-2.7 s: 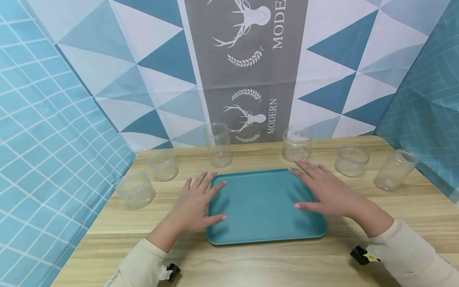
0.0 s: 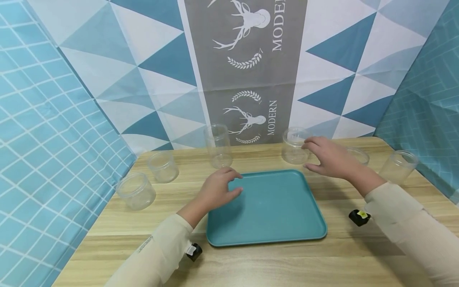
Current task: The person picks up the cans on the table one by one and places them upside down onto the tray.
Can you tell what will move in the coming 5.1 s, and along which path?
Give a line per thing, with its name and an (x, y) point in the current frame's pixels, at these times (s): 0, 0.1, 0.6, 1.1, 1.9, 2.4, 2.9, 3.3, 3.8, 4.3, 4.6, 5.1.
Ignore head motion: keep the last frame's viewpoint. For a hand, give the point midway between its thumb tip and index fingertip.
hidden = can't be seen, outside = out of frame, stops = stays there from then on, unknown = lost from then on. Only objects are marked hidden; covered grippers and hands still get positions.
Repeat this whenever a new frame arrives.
left hand: (238, 185) (241, 186) (250, 190) (260, 187) (265, 172) (271, 165) (273, 157) (271, 153) (268, 149) (264, 147) (263, 146) (259, 145)
right hand: (302, 157) (302, 156) (297, 149) (296, 146) (291, 142) (293, 137) (287, 135) (284, 133) stops

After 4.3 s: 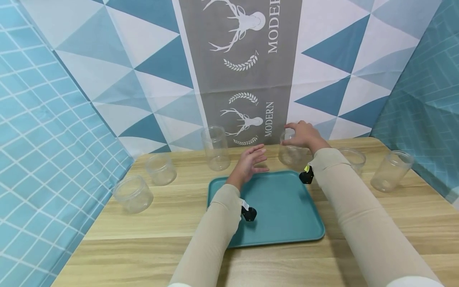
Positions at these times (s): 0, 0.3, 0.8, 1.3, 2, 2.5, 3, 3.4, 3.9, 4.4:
clear plastic jar: (293, 147) (293, 147) (291, 148) (288, 149) (283, 151) (275, 157) (266, 163) (261, 169) (258, 171) (256, 168)
left hand: (261, 148) (260, 147) (256, 147) (255, 146) (257, 149) (252, 152) (250, 154) (247, 155) (244, 158) (238, 157)
right hand: (281, 135) (281, 135) (279, 136) (275, 137) (273, 139) (266, 150) (261, 161) (256, 170) (257, 173) (265, 170)

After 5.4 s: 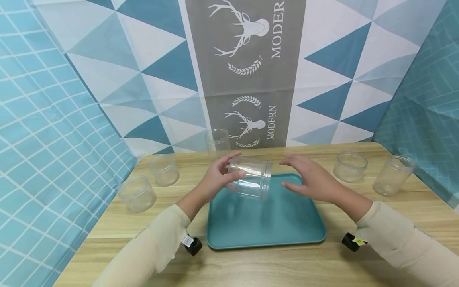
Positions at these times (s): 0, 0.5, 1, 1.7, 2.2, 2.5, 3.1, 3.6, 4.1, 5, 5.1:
clear plastic jar: (249, 178) (246, 178) (243, 180) (236, 185) (230, 188) (228, 189) (225, 188) stops
left hand: (239, 163) (239, 165) (239, 169) (236, 174) (234, 179) (234, 182) (234, 183) (235, 182) (235, 182) (235, 169) (234, 168)
right hand: (278, 175) (286, 174) (293, 175) (303, 184) (304, 191) (304, 192) stops

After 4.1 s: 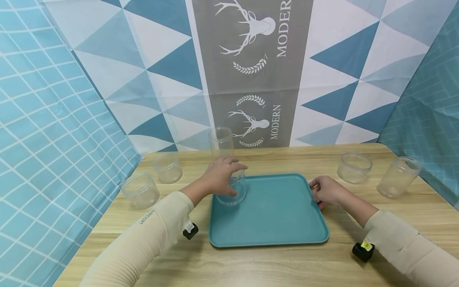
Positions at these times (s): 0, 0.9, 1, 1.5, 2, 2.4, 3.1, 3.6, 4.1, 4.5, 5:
left hand: (238, 181) (239, 169) (238, 167) (232, 166) (224, 167) (212, 168) (186, 176) (163, 179) (147, 179) (143, 181) (138, 181)
right hand: (310, 193) (310, 194) (310, 195) (310, 195) (307, 189) (294, 195) (267, 212) (246, 221) (229, 225) (214, 235) (200, 237)

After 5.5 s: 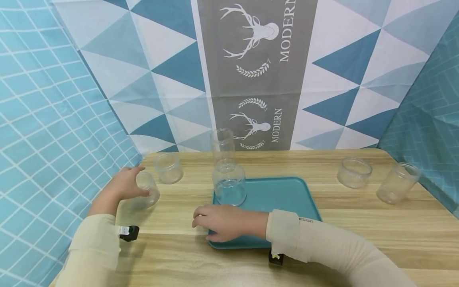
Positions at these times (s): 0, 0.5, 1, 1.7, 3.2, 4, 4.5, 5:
clear plastic jar: (142, 191) (143, 191) (146, 192) (155, 192) (177, 189) (190, 195) (195, 198) (201, 197)
left hand: (141, 182) (143, 183) (145, 184) (154, 184) (172, 185) (185, 194) (191, 196) (195, 195)
right hand: (195, 235) (194, 231) (191, 227) (188, 217) (192, 203) (206, 189) (210, 188) (214, 189)

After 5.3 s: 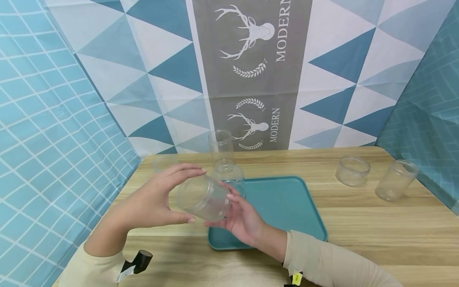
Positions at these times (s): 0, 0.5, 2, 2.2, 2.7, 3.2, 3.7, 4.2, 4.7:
clear plastic jar: (203, 198) (215, 194) (258, 180) (263, 178) (270, 176) (277, 176) (280, 176) (277, 179) (272, 182)
left hand: (194, 197) (195, 196) (200, 195) (199, 195) (198, 199) (201, 207) (205, 212) stops
right hand: (217, 190) (227, 187) (268, 172) (273, 170) (283, 168) (290, 167) (290, 166) (281, 167) (271, 174)

